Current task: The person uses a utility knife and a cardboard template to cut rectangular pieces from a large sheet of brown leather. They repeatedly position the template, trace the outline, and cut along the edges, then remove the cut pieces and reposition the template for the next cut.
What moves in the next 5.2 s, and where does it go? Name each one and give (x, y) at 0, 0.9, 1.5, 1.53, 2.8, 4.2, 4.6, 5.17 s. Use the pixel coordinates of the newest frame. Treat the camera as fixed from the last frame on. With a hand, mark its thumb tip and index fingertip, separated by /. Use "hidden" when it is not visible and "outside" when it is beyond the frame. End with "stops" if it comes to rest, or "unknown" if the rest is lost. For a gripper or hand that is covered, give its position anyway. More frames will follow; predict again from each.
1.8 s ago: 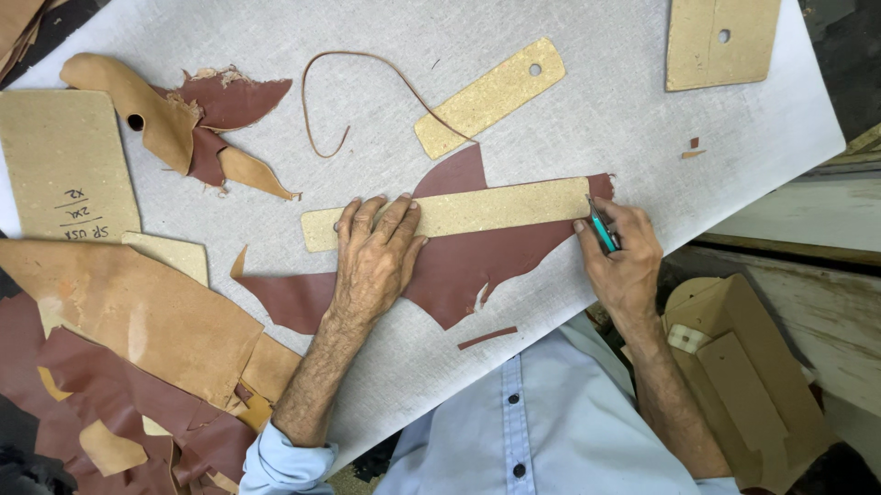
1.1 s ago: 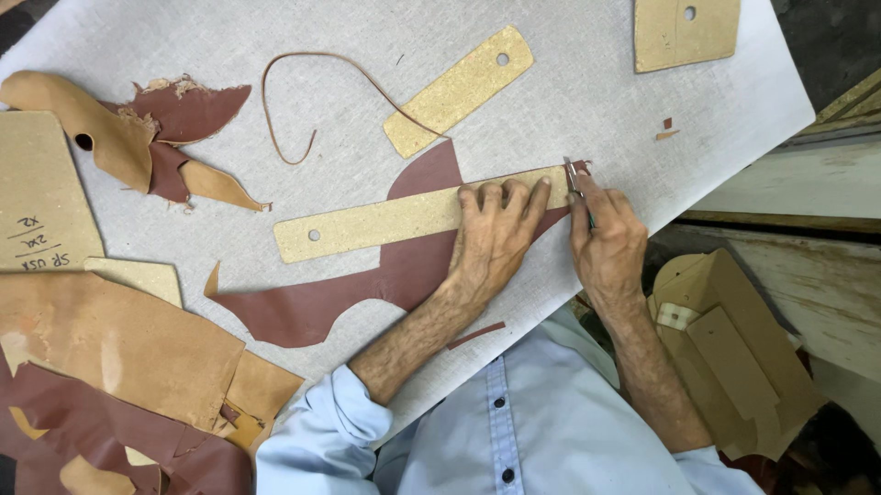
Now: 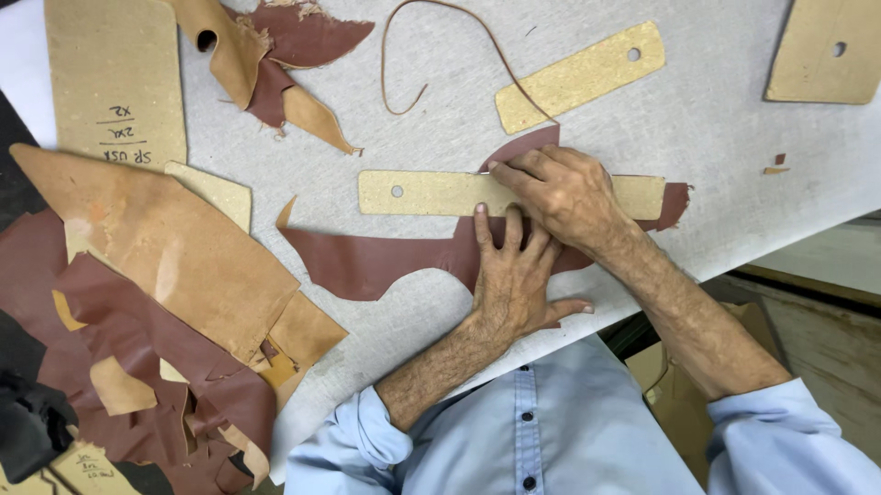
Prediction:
teal utility knife: hidden (726, 219) (659, 243) (660, 243) (492, 235) (549, 272) (482, 197) (495, 286)
long cardboard strip template: (507, 194) (499, 192) (496, 189) (495, 188) (511, 205) (387, 113) (381, 141) (381, 141)
brown leather sheet with arched edge: (461, 257) (442, 256) (488, 256) (487, 256) (479, 263) (479, 263) (462, 259) (465, 266)
left hand: (589, 315)/(553, 231) (547, 273)/(533, 201) (440, 208)/(455, 179) (440, 208)/(455, 180) (429, 210)/(463, 193) (355, 222)/(338, 197) (448, 193)/(438, 184) (444, 194)/(432, 184)
right hand: (517, 184)/(501, 164) (698, 217)/(710, 193) (645, 237)/(654, 206) (645, 237)/(653, 207) (497, 243)/(477, 229) (542, 277)/(547, 252) (481, 219)/(486, 194) (493, 294)/(495, 269)

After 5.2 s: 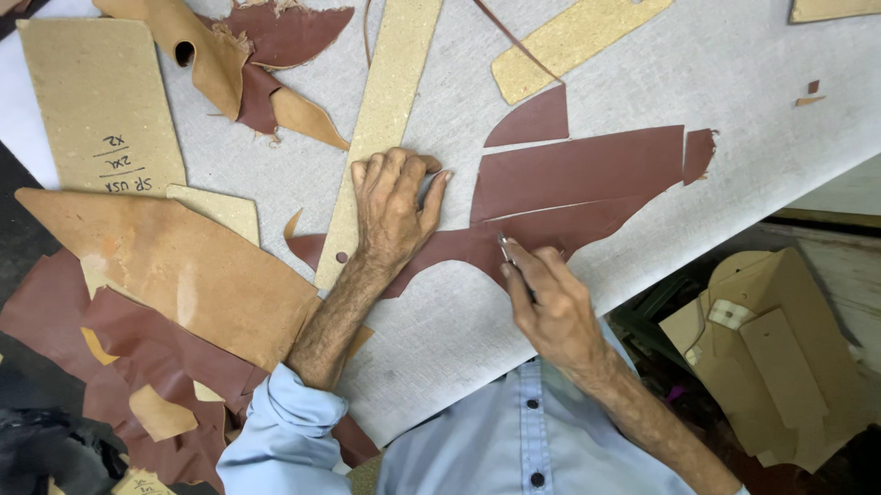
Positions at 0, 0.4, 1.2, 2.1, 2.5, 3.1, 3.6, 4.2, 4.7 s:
teal utility knife: (515, 264) (629, 179) (629, 92) (508, 184) (654, 153) (652, 296) (667, 184) (816, 97) (696, 205)
brown leather sheet with arched edge: (482, 247) (509, 241) (513, 240) (495, 248) (522, 236) (488, 238) (492, 224) (563, 160) (590, 155)
rectangular brown leather piece: (581, 173) (579, 168) (558, 138) (578, 135) (570, 129) (592, 302) (270, 399) (272, 409) (272, 409)
small frayed brown leather offcut: (699, 154) (699, 154) (699, 154) (699, 154) (699, 154) (699, 154) (699, 154) (814, 80) hidden
left hand: (450, 175)/(436, 168) (488, 202)/(472, 191) (484, 198)/(469, 175) (492, 181)/(474, 165) (499, 181)/(483, 159) (561, 314)/(568, 278) (322, 386)/(245, 399) (410, 261)/(368, 233) (464, 230)/(421, 195)
right hand: (514, 273)/(513, 246) (590, 182)/(616, 148) (614, 116)/(625, 83) (520, 216)/(517, 188) (611, 160)/(630, 138) (619, 307)/(614, 285) (629, 192)/(651, 178) (798, 97)/(805, 108) (672, 201)/(692, 179)

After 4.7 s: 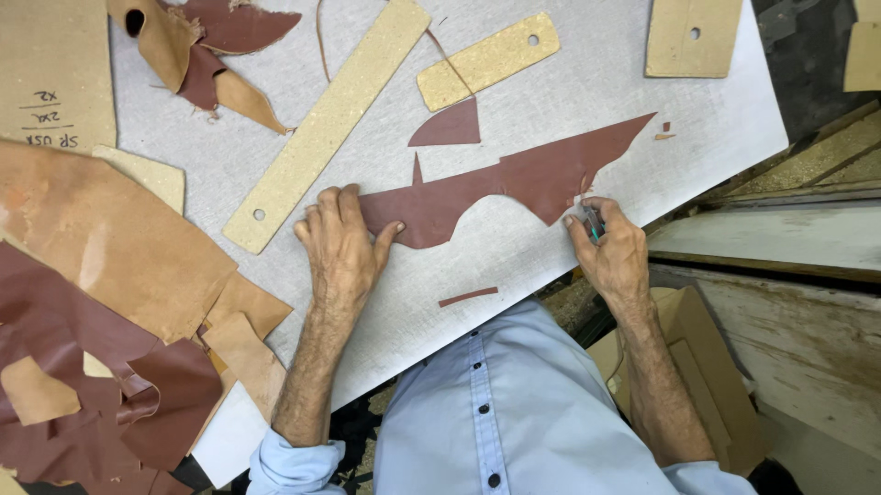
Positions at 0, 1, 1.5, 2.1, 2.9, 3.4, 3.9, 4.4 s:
teal utility knife: (591, 223) (661, 223) (623, 169) (572, 188) (669, 126) (626, 174) (620, 207) (615, 218)
curved leather offcut with long thin tail: (452, 125) (442, 120) (567, 336) hidden hidden hidden hidden hidden
ragged brown and tan leather scrap: (200, 55) (200, 55) (200, 55) (179, 30) (596, 183) (515, 161) (500, 175) (478, 194)
left hand: (393, 232)/(355, 196) (436, 136)/(395, 119) (552, 336)/(545, 339) (176, 10)/outside (554, 263)/(501, 214) (398, 233)/(435, 259) (429, 256)/(386, 239) (507, 249)/(429, 222)
right hand: (571, 218)/(588, 201) (641, 233)/(635, 212) (597, 176)/(592, 155) (548, 186)/(553, 141) (613, 150)/(604, 135) (593, 172)/(601, 135) (590, 208)/(595, 198) (585, 230)/(582, 216)

